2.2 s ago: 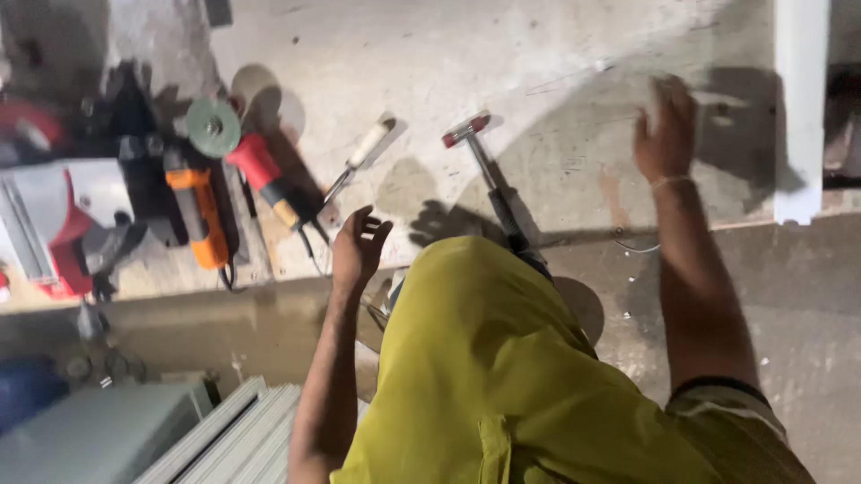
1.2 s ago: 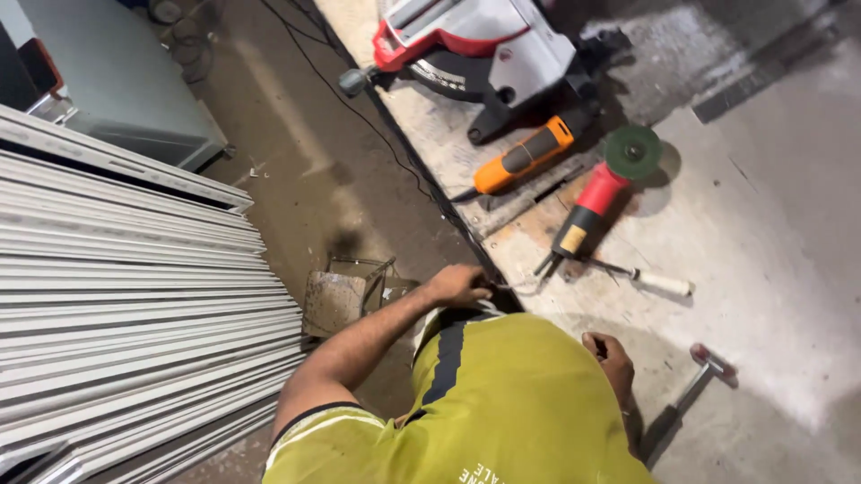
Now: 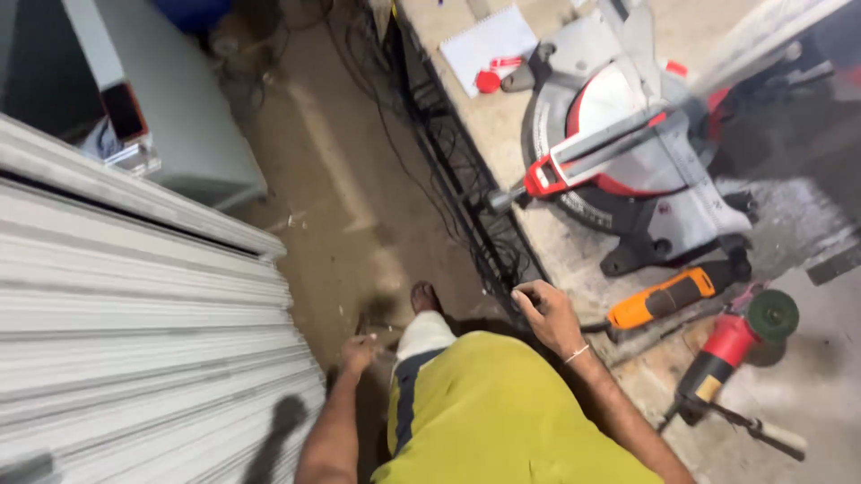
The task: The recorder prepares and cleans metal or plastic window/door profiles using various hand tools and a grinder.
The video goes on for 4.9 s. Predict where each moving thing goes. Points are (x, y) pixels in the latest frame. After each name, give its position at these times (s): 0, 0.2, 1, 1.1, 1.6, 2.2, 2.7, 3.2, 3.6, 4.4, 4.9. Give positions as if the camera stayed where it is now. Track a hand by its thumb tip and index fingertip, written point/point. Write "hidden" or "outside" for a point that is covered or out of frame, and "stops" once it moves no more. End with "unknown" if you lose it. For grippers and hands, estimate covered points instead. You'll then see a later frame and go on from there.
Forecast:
long white channel profile: hidden hidden outside outside outside outside outside outside (589, 1) outside (715, 480)
long white channel profile: hidden hidden hidden hidden hidden hidden hidden hidden hidden outside (692, 479)
left hand: (377, 333)/(379, 343) (364, 313)/(364, 317) (370, 231)/(375, 246) (372, 201)/(373, 211) (386, 104)/(383, 110) outside outside outside (640, 55)/(692, 40) outside outside/(701, 464)
right hand: (518, 302)/(522, 297) (517, 268)/(519, 264) outside (585, 15)/(608, 33) (618, 69)/(616, 79) (625, 48)/(617, 56) (582, 40)/(575, 54) (514, 148)/(526, 143) (545, 321)/(553, 304) outside outside

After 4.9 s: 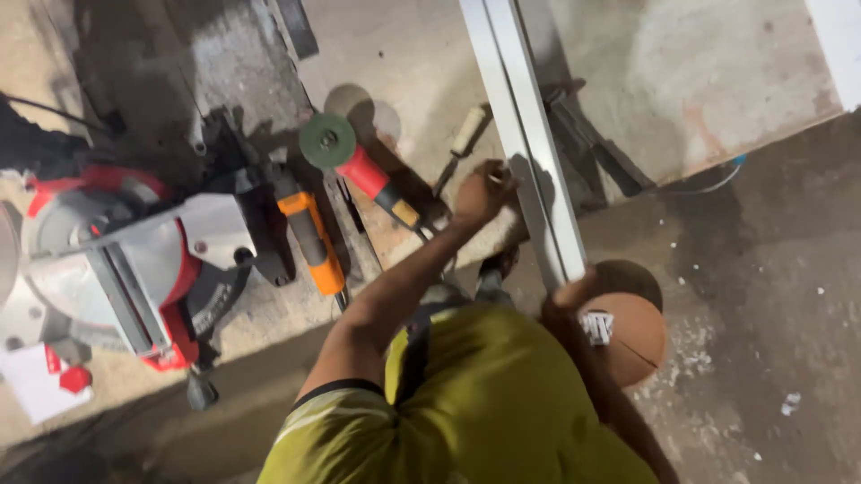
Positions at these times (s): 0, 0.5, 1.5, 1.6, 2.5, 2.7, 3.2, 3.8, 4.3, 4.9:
red angle grinder with green disc: (361, 172) (361, 172) (361, 172) (361, 172) (361, 172) (361, 172) (361, 172) (361, 172) (278, 178) (444, 190)
long white channel profile: (522, 141) (468, 128) (446, 119) (442, 121) (431, 142) (424, 139) (412, 99) (419, 123) (419, 147) (406, 145)
long white channel profile: hidden hidden hidden hidden hidden hidden hidden (413, 129) (413, 152) (406, 145)
long white channel profile: (538, 137) (490, 125) (469, 117) (467, 115) (472, 141) (462, 141) (441, 93) (478, 105) (458, 129) (458, 129)
red-headed hammer with black grip: (595, 142) (595, 142) (595, 142) (595, 142) (595, 142) (595, 142) (595, 142) (525, 145) (494, 166) (494, 166)
left hand: (512, 176)/(497, 165) (377, 188)/(326, 183) (479, 235)/(477, 196) (475, 234)/(476, 199) (451, 234)/(453, 199) (455, 229)/(460, 196) (452, 228)/(443, 185) (463, 231)/(457, 195) (349, 208)/(317, 213) (481, 257)/(454, 226)
right hand: (573, 267)/(579, 261) (536, 230)/(543, 232) (487, 200)/(503, 188) (486, 198)/(503, 186) (490, 202)/(494, 177) (486, 211)/(491, 185) (481, 209)/(465, 200) (514, 186)/(506, 171) (471, 224)/(473, 197) (464, 199)/(460, 188)

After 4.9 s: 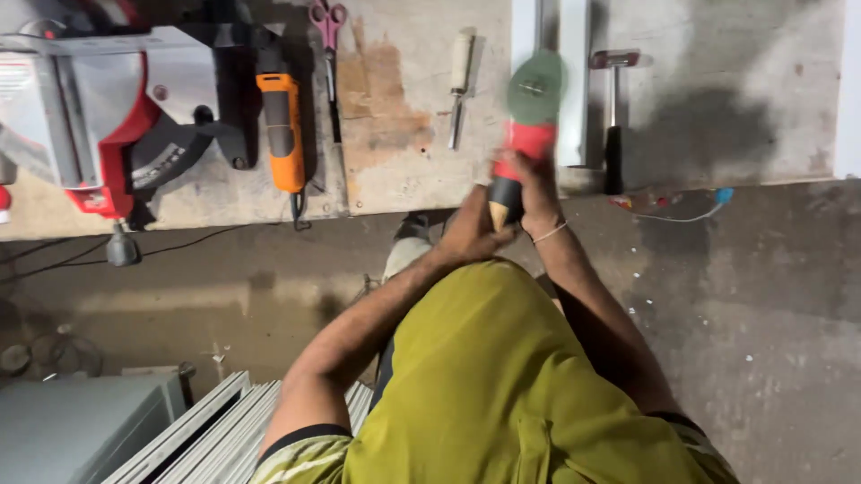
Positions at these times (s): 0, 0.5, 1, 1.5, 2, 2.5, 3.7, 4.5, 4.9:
red angle grinder with green disc: (527, 141) (686, 232) (666, 284) (647, 280) (661, 277) (659, 289) (593, 245) stops
chisel with cream handle: (459, 89) (459, 89) (458, 40) (290, 154) (309, 177) stops
long white channel profile: (525, 30) (525, 30) (525, 30) (525, 30) (579, 112) (593, 116) (523, 135) (527, 137) (534, 132)
left hand: (515, 229)/(496, 191) (584, 282)/(615, 257) (447, 55)/(442, 53) (292, 183)/(291, 176) (593, 121)/(553, 84) (539, 95)/(559, 107) (538, 39)/(539, 64) (530, 50)/(539, 69) (534, 55)/(542, 57)
right hand: (518, 165)/(513, 154) (679, 226)/(661, 224) (633, 255)/(630, 256) (589, 240)/(590, 239) (633, 283)/(640, 280) (627, 288)/(635, 285) (566, 255)/(602, 216) (566, 254)/(591, 226) (564, 255)/(593, 225)

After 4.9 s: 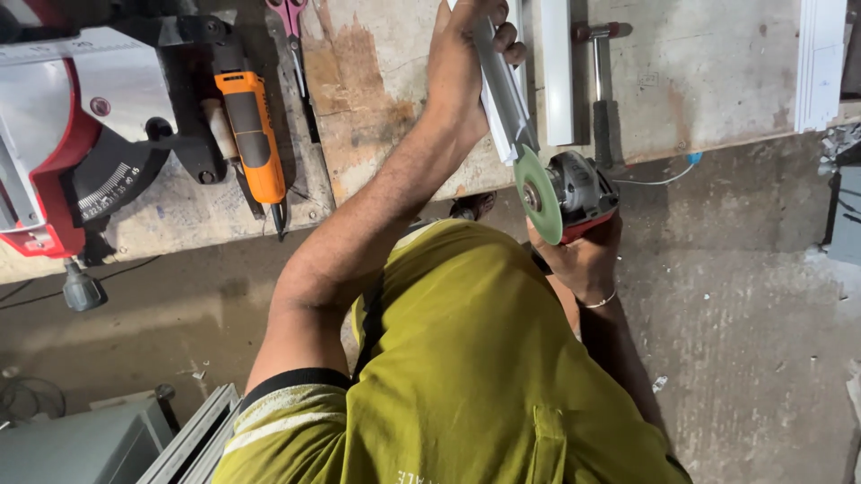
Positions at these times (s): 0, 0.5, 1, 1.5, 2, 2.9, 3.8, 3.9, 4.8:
red angle grinder with green disc: (568, 204) (582, 223) (579, 216) (574, 213) (568, 213) (601, 222) (603, 222) (600, 218) (565, 259)
long white channel profile: (496, 81) (498, 74) (500, 85) (501, 86) (502, 79) (442, 54) outside outside (508, 140)
left hand: outside outside/(479, 3) (492, 2)/(488, 6) (496, 5)/(487, 13) (477, 19)/(480, 17) (447, 13)/(422, 3) unknown
right hand: (528, 221)/(555, 186) (552, 236)/(588, 183) (538, 226)/(573, 184) (538, 227)/(561, 197) (541, 235)/(576, 184) (576, 224)/(592, 208) (575, 230)/(603, 214) (573, 229)/(597, 214) (544, 272)/(572, 222)

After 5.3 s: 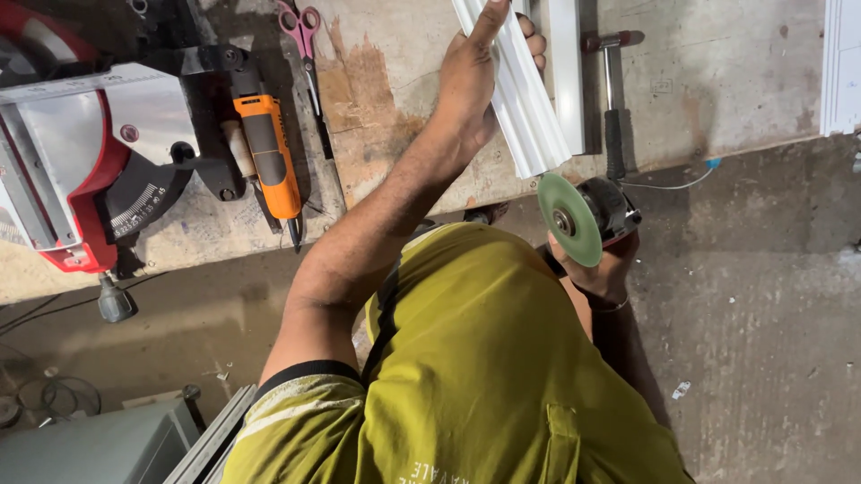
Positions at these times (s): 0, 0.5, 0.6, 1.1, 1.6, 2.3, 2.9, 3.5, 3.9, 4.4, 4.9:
red angle grinder with green disc: (587, 226) (585, 222) (585, 221) (596, 240) (579, 236) (571, 229) (608, 249) (572, 243) (569, 237) (596, 251) (598, 259)
long white channel profile: (515, 89) (517, 84) (517, 83) (516, 82) (540, 85) (543, 82) (519, 79) (553, 80) (550, 85) (434, 70) (397, 73)
long white channel profile: (522, 11) (522, 11) (522, 11) (522, 11) (522, 11) (522, 11) (522, 11) (522, 11) (522, 11) (522, 11) (520, 92)
left hand: (498, 6)/(527, 32) (499, 8)/(526, 39) (499, 10)/(527, 41) (500, 13)/(525, 46) (505, 17)/(528, 47) (507, 20)/(527, 51) (473, 28)/(502, 26) (503, 27)/(522, 58) (506, 35)/(525, 66) (410, 34)/(407, 37) (523, 106)/(482, 63)
right hand: (554, 238)/(590, 193) (552, 233)/(589, 193) (551, 230)/(587, 192) (556, 242)/(587, 210) (544, 242)/(580, 209) (549, 244)/(568, 205) (568, 244)/(586, 230) (566, 253)/(580, 217) (569, 245)/(593, 214) (569, 247)/(597, 225) (566, 269)/(590, 252)

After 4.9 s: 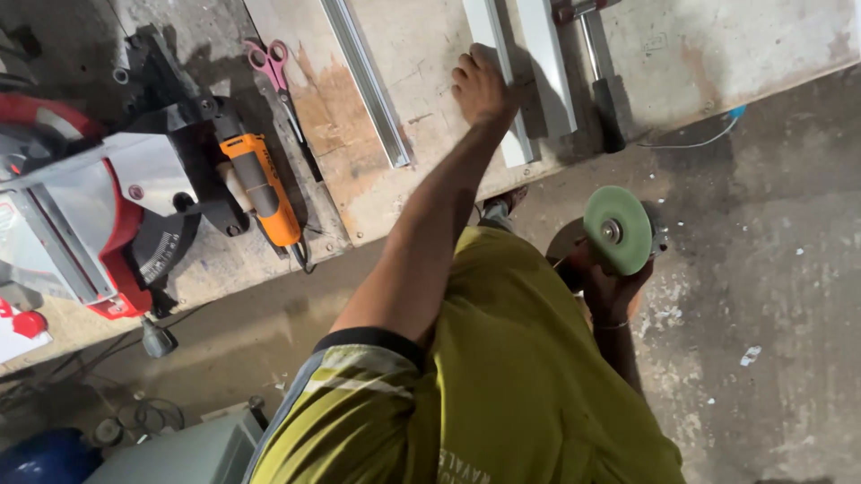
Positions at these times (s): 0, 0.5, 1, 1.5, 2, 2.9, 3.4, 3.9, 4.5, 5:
red angle grinder with green disc: (615, 239) (620, 249) (605, 249) (600, 248) (584, 231) (585, 228) (586, 228) (588, 236) (584, 234) (592, 245)
long white channel profile: (499, 81) (479, 87) (472, 103) (473, 117) (493, 113) (496, 101) (509, 91) (534, 90) (549, 90) (552, 81)
left hand: (525, 84)/(475, 48) (454, 63)/(447, 73) (462, 55)/(463, 51) (479, 49)/(484, 22) (504, 29)/(515, 27) (502, 58)/(497, 31) (506, 58)/(502, 30) (510, 54)/(507, 34) (516, 58)/(511, 43) (504, 60)/(510, 43)
right hand: (580, 255)/(607, 233) (590, 247)/(601, 240) (575, 250)/(590, 232) (558, 245)/(579, 228) (544, 237)/(576, 210) (549, 237)/(592, 193) (551, 229)/(583, 195) (561, 237)/(579, 217) (565, 230)/(577, 203) (562, 238)/(570, 209)

